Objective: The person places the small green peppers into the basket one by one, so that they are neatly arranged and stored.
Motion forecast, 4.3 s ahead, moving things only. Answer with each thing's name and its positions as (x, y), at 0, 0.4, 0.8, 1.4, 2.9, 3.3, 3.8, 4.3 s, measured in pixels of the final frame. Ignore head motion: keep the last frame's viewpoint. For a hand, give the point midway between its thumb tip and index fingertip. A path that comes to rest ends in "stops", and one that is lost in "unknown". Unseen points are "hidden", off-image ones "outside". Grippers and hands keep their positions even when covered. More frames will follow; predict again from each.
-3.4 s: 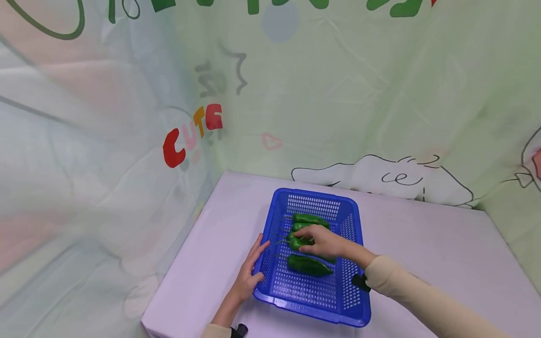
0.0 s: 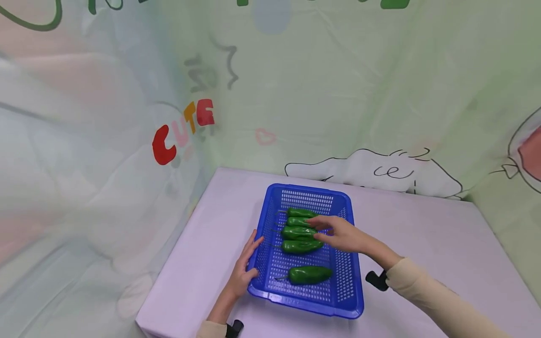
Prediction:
long-stemmed green pepper: (406, 276) (406, 276) (406, 276) (406, 276) (415, 284) (415, 284) (407, 276) (395, 265)
right hand: (323, 230) (340, 225) (356, 227) (374, 232) (408, 266) (410, 269) (403, 260) (393, 250)

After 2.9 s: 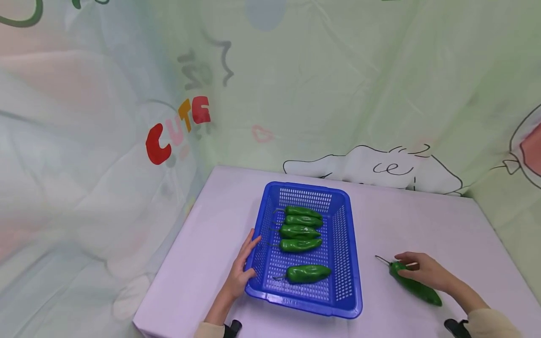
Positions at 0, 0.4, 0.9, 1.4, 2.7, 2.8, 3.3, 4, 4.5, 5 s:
long-stemmed green pepper: (414, 284) (414, 283) (406, 275) (394, 265) (352, 236) (347, 235) (331, 235) (323, 239) (316, 248) (312, 256)
right hand: (407, 265) (410, 267) (402, 259) (392, 248) (352, 222) (347, 222) (332, 223) (323, 228) (315, 236) (312, 244)

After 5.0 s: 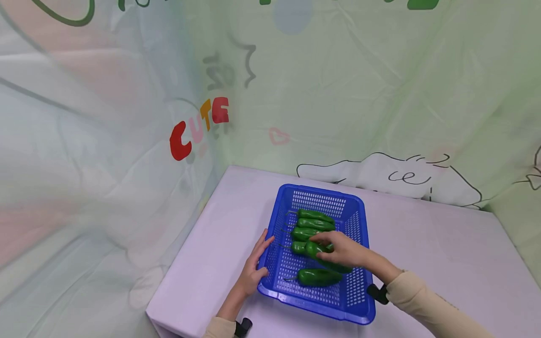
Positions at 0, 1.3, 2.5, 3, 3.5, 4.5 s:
green pepper: (319, 278) hidden hidden (317, 264) hidden hidden
long-stemmed green pepper: (327, 258) (318, 282) stops
right hand: (325, 248) (313, 274) (320, 275) stops

